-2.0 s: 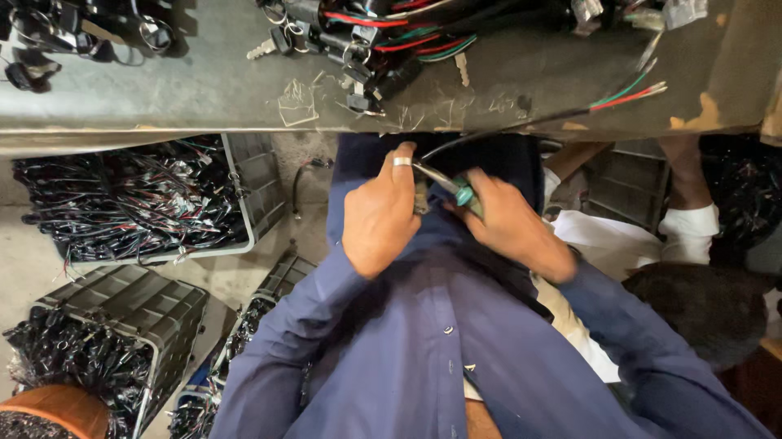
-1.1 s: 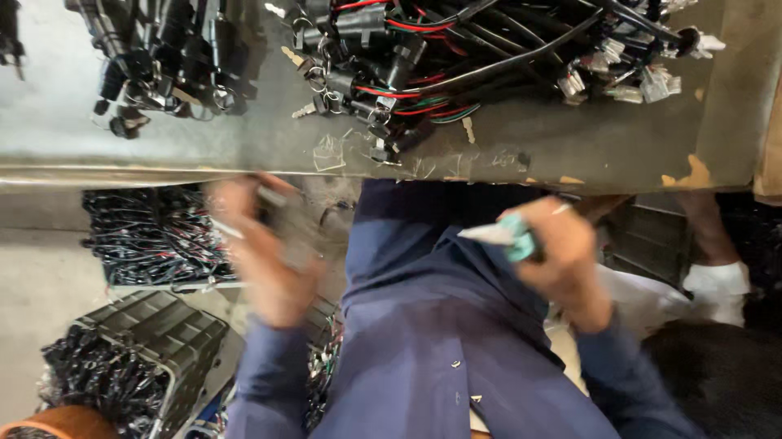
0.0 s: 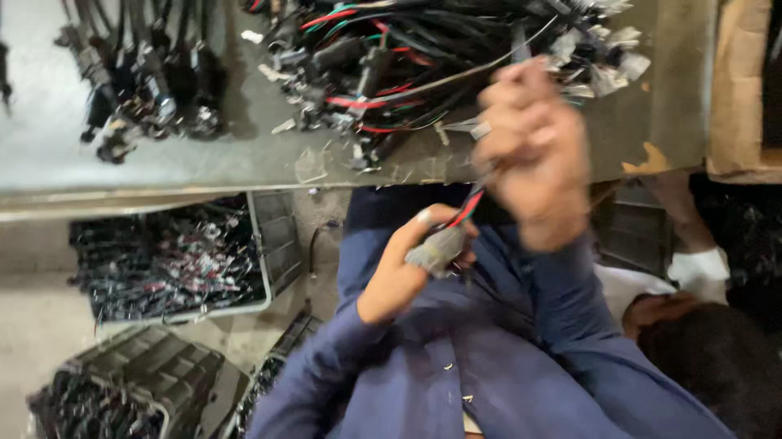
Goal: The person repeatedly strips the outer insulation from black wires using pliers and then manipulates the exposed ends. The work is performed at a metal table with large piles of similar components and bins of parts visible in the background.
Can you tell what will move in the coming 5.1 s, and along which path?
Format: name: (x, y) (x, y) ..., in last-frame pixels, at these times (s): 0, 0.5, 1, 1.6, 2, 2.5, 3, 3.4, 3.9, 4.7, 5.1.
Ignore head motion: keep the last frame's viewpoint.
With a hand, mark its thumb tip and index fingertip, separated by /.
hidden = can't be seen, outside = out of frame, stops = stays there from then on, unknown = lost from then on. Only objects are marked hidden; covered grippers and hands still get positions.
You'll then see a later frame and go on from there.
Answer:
teal-handled needle-nose pliers: (483, 127) (483, 127) (483, 127) (483, 127) (483, 127) (483, 127) (483, 127) (483, 127) (483, 127) (500, 125) (585, 174)
black key switch with cable: (486, 177) (492, 129) (522, 141) (560, 199) (564, 168) (568, 192) (578, 202) (491, 135) (498, 128) (489, 109) (451, 105)
left hand: (468, 239)/(480, 230) (451, 238)/(455, 223) (463, 242)/(464, 231) (480, 262)/(487, 235) (456, 268)/(465, 242) (447, 235)/(452, 199) (446, 265)/(466, 219) (436, 222)/(439, 195) (450, 216)/(452, 198) (448, 208)/(437, 195) (414, 202)/(409, 189)
right hand: (538, 35)/(506, 70) (547, 46)/(537, 29) (603, 31)/(576, 12) (679, 161)/(637, 182) (610, 176)/(551, 197) (491, 214)/(493, 197) (467, 232)/(480, 185) (461, 237)/(455, 208) (458, 229)/(454, 212) (515, 137)/(538, 94) (584, 188)/(596, 160)

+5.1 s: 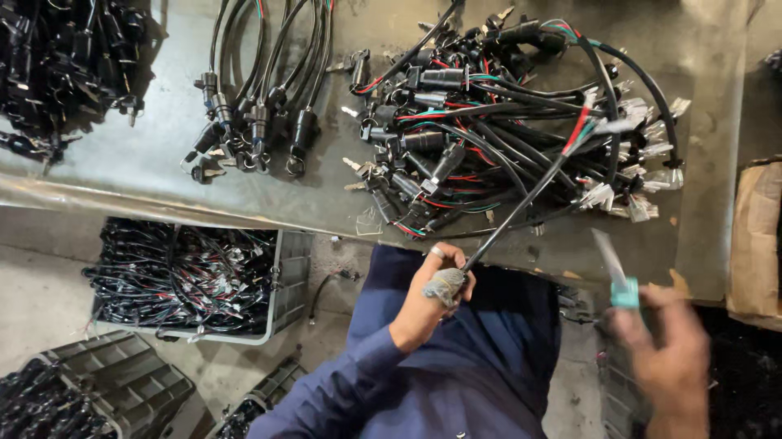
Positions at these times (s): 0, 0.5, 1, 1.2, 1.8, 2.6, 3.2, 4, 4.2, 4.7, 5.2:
teal-handled needle-nose pliers: (624, 293) (522, 323) (527, 315) (523, 314) (515, 314) (495, 315) (505, 325) (568, 231) (559, 236) (570, 209) (570, 209)
black key switch with cable: (519, 210) (580, 242) (521, 215) (538, 217) (541, 219) (532, 238) (533, 237) (216, 23) stops
black key switch with cable: (470, 233) (470, 233) (470, 233) (470, 233) (470, 233) (470, 233) (470, 233) (470, 233) (470, 233) (512, 181) (580, 281)
left hand: (467, 276)/(465, 264) (491, 311)/(500, 295) (481, 309)/(485, 278) (479, 312)/(480, 285) (481, 301)/(478, 283) (451, 303)/(461, 268) (487, 325)/(501, 292) (276, 153)/(243, 95) (369, 223)/(395, 171) (468, 217)/(478, 217) (515, 325)/(523, 297)
right hand: (615, 310)/(627, 289) (519, 340)/(514, 303) (528, 334)/(527, 294) (531, 334)/(527, 302) (523, 333)/(515, 302) (497, 333)/(501, 309) (491, 324)/(489, 305) (563, 259)/(578, 223) (570, 261)/(576, 225) (544, 259)/(549, 223) (717, 258)/(656, 278)

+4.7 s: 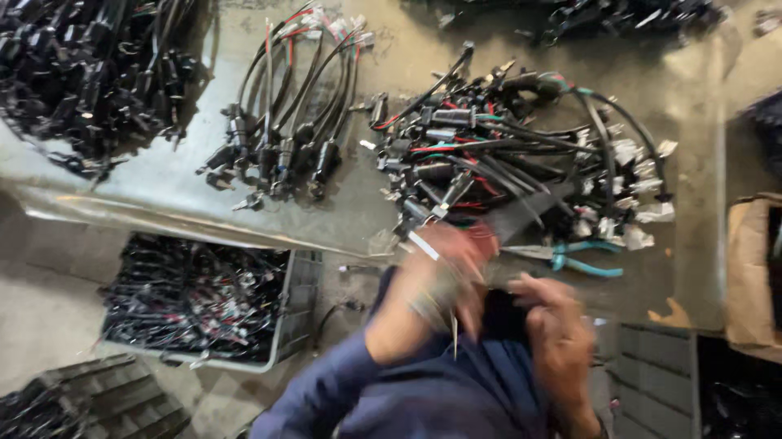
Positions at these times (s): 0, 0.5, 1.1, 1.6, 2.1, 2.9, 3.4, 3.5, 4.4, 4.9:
black key switch with cable: (501, 226) (568, 318) (581, 303) (580, 298) (576, 322) (573, 317) (530, 251) (530, 252) (540, 265) (594, 297)
left hand: (463, 257)/(472, 257) (514, 365)/(520, 337) (499, 357)/(511, 345) (500, 331)/(505, 316) (492, 348)/(502, 314) (477, 362)/(502, 320) (484, 318)/(480, 302) (483, 320)/(475, 304) (509, 340)/(506, 319) (513, 336)/(511, 314)
right hand: (536, 297)/(539, 265) (677, 291)/(629, 310) (639, 287)/(600, 295) (538, 323)/(529, 308) (504, 333)/(508, 326) (513, 337)/(514, 331) (506, 337)/(498, 309) (499, 343)/(494, 313) (512, 351)/(506, 333) (505, 347)/(501, 332)

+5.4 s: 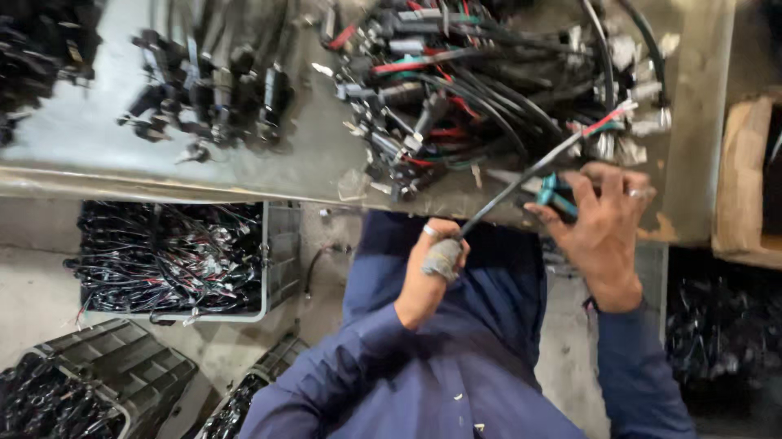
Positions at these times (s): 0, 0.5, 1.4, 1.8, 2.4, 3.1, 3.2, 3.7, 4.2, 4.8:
teal-handled needle-nose pliers: (547, 190) (490, 284) (507, 262) (500, 269) (477, 276) (469, 282) (469, 284) (473, 284) (487, 294) (508, 281)
black key switch with cable: (513, 185) (533, 195) (517, 182) (515, 194) (513, 207) (518, 206) (514, 210) (503, 213) (523, 215) (440, 164)
left hand: (458, 250)/(458, 240) (459, 236)/(470, 228) (464, 265)/(462, 245) (456, 270)/(454, 246) (432, 269)/(437, 234) (437, 273)/(446, 235) (435, 278)/(445, 237) (437, 286)/(442, 237) (472, 305)/(481, 265) (393, 274)/(392, 246)
right hand: (530, 210)/(565, 181) (475, 314)/(480, 274) (524, 279)/(512, 248) (505, 282)/(500, 257) (477, 294)/(483, 270) (470, 300)/(468, 268) (470, 305)/(465, 273) (470, 294)/(470, 272) (468, 302)/(463, 275) (488, 291)/(500, 274)

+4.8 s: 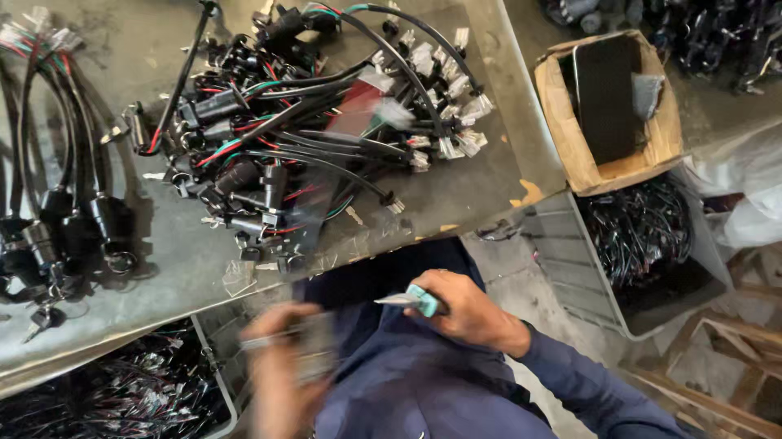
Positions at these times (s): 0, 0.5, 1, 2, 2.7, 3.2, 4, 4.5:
teal-handled needle-nose pliers: (423, 300) (386, 239) (397, 215) stops
black key switch with cable: (177, 91) (161, 114) (147, 134) (447, 294) (425, 257) (431, 290) (405, 251) (414, 251)
left hand: (320, 337)/(306, 312) (203, 227)/(171, 175) (145, 142)/(142, 127) (424, 332)/(420, 303) (409, 328)/(399, 304) (389, 336)/(385, 303) (374, 309)/(372, 293) (392, 293)/(392, 284)
right hand: (412, 314)/(416, 294) (397, 253)/(391, 222) (414, 222)/(414, 210) (467, 238)/(457, 252) (409, 300)/(405, 291) (396, 320)/(395, 299) (401, 319)/(388, 296) (407, 309)/(398, 300)

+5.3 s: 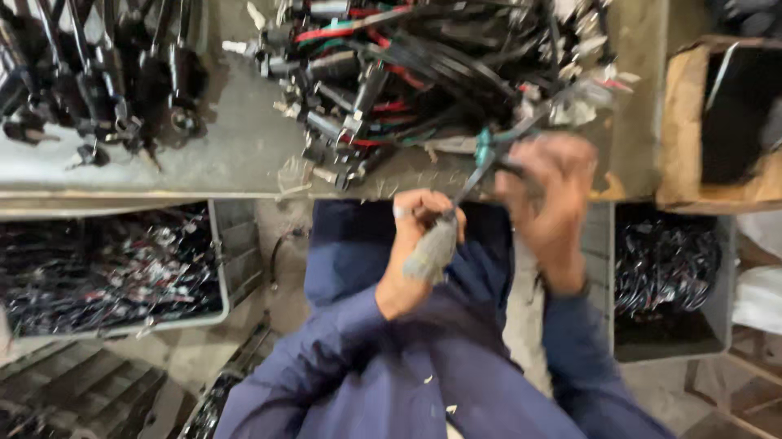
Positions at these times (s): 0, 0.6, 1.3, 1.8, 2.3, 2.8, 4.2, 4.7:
teal-handled needle-nose pliers: (485, 146) (470, 245) (476, 232) (473, 233) (466, 238) (453, 251) (471, 140) hidden
black key switch with cable: (489, 165) (498, 157) (466, 167) (476, 149) (475, 156) (479, 171) hidden hidden
left hand: (460, 231)/(439, 205) (433, 208)/(436, 194) (427, 243)/(434, 203) (432, 243)/(428, 225) (413, 247)/(408, 214) (400, 249)/(402, 204) (376, 57)/outside (494, 180)/(524, 146)
right hand: (482, 181)/(511, 158) (458, 282)/(458, 240) (487, 252)/(464, 212) (493, 259)/(474, 219) (470, 255)/(469, 237) (450, 268)/(451, 239) (511, 181)/(505, 162) (567, 181)/(513, 157)

